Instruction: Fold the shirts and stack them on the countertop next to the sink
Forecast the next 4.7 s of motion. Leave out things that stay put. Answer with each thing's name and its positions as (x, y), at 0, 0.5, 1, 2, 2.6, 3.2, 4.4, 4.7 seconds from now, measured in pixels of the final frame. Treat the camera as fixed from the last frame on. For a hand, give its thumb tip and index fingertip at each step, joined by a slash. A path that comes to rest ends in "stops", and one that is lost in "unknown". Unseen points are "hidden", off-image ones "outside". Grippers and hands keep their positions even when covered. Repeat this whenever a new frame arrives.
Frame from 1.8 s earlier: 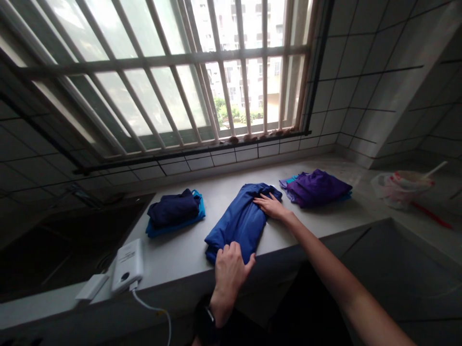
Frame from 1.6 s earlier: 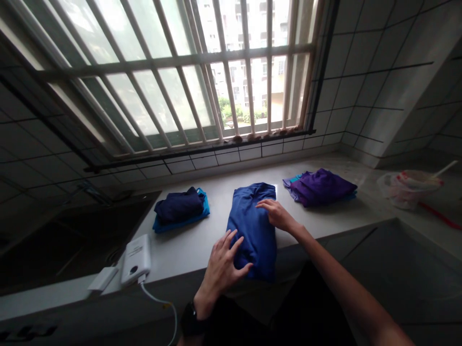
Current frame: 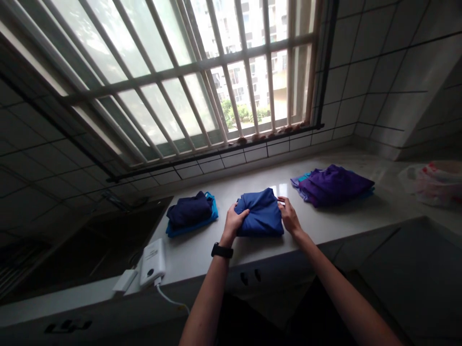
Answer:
royal blue shirt: (260, 213) (185, 198) (184, 208) stops
purple shirt with a red patterned sleeve: (334, 185) (334, 185) (334, 185) (334, 185) (334, 185) (326, 184) (264, 225) (263, 230)
left hand: (249, 209)/(241, 202) (177, 194)/(173, 193) (185, 194)/(179, 191) (201, 199)/(201, 198) (233, 216)/(236, 214) (233, 217)/(236, 214) (226, 214)/(229, 208) (237, 217)/(243, 214)
right hand: (278, 203)/(276, 198) (275, 205)/(275, 203) (275, 206)/(275, 204) (274, 207)/(273, 206) (274, 208)/(272, 208) (320, 180)/(324, 179) (299, 209)/(290, 214) (270, 220)/(269, 211)

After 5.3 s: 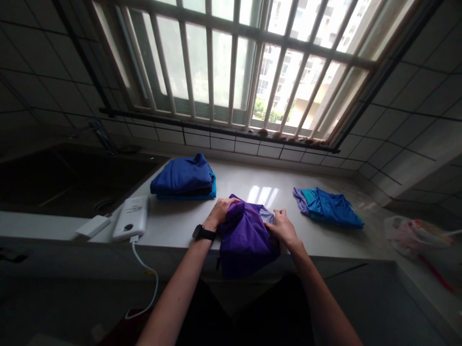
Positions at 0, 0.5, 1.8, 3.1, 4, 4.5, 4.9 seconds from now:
purple shirt with a red patterned sleeve: (247, 236) (253, 244) (252, 241) (240, 242) (238, 235) (240, 234) (242, 234)
left hand: (234, 210)/(242, 204) (239, 228)/(247, 223) (235, 196)/(230, 195) (227, 212)/(221, 200) (192, 220)/(191, 221) (199, 195)/(201, 189) unknown
right hand: (266, 222)/(269, 217) (273, 209)/(276, 215) (304, 235)/(304, 232) (274, 220)/(267, 212) (269, 213)/(270, 204) (273, 210)/(274, 201) (272, 211)/(274, 202)

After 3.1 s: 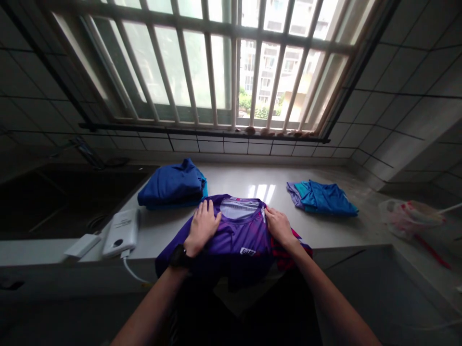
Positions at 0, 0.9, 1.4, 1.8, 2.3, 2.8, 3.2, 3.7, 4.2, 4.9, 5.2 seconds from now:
left hand: (220, 214)/(215, 203) (185, 226)/(185, 227) (188, 201)/(190, 195) unknown
right hand: (269, 217)/(262, 209) (263, 211)/(264, 201) (267, 207)/(268, 198) (267, 208)/(268, 198) (268, 209)/(267, 199) (306, 210)/(304, 209) (304, 220)/(312, 221) (293, 195)/(287, 209) (274, 219)/(264, 212) (270, 210)/(273, 201) (272, 204)/(272, 195)

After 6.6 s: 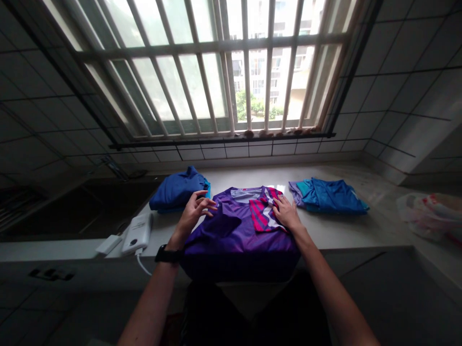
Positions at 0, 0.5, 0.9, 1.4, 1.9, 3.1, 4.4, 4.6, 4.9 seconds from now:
purple shirt with a red patterned sleeve: (240, 235) (243, 235) (244, 235) (243, 235) (245, 236) (243, 226) (243, 229) stops
left hand: (211, 200)/(210, 194) (237, 218)/(237, 223) (245, 217)/(249, 215) (242, 202)/(244, 195) (242, 203)/(245, 201) (224, 179)/(225, 177) (209, 224)/(216, 217) (209, 221)/(211, 216) (204, 224)/(204, 214)
right hand: (274, 207)/(273, 199) (274, 206)/(272, 199) (274, 206)/(272, 199) (274, 206)/(272, 199) (274, 206)/(272, 199) (264, 184)/(262, 182) (291, 239)/(284, 225) (283, 237)/(279, 228) (284, 237)/(280, 226)

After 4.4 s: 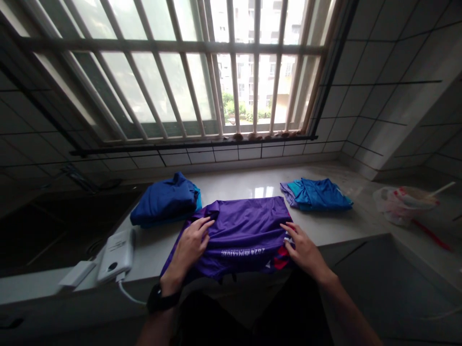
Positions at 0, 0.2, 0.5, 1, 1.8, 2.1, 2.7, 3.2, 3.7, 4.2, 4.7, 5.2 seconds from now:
purple shirt with a red patterned sleeve: (240, 235) (238, 235) (239, 236) (236, 234) (235, 229) (236, 231) (233, 225) (242, 227) (239, 224) (244, 223) (250, 223) (244, 243)
left hand: (203, 234)/(211, 225) (202, 230)/(204, 225) (196, 235)/(195, 224) (201, 237)/(204, 226) (211, 253)/(217, 256) (208, 261)/(210, 252) (194, 237)/(196, 235) (219, 240)/(216, 229) (210, 244)/(211, 243) (213, 267)/(216, 249) (208, 269)/(222, 251) (201, 286)/(208, 276)
right hand: (289, 240)/(280, 226) (281, 238)/(275, 229) (281, 239)/(276, 228) (286, 238)/(279, 226) (289, 236)/(283, 240) (300, 246)/(293, 239) (282, 202)/(276, 202) (262, 239)/(262, 226) (268, 214)/(263, 208) (267, 254)/(262, 243) (270, 267)/(259, 243) (294, 273)/(273, 260)

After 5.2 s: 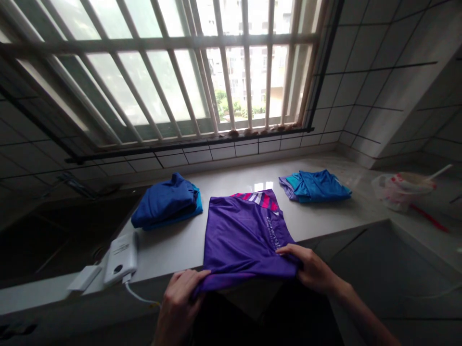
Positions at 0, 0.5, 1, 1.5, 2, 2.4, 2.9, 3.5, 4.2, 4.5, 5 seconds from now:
purple shirt with a red patterned sleeve: (245, 238) (243, 214) (240, 214) (238, 212) (238, 225) (239, 227) (244, 219) (246, 222) (166, 196) (172, 195) (160, 198)
left hand: (205, 281)/(212, 271) (227, 217)/(224, 205) (228, 222)/(227, 211) (230, 231)/(220, 220) (231, 259)/(228, 236) (211, 262)/(223, 240) (215, 216)/(217, 207) (236, 222)/(225, 215) (150, 192)/(144, 196) (159, 186)/(154, 178) (172, 193)/(177, 192)
right hand: (296, 263)/(275, 253) (266, 223)/(261, 210) (261, 211)/(265, 197) (258, 223)/(252, 216) (260, 243)/(246, 232) (257, 252)/(246, 251) (271, 213)/(267, 202) (264, 221)/(262, 214) stops

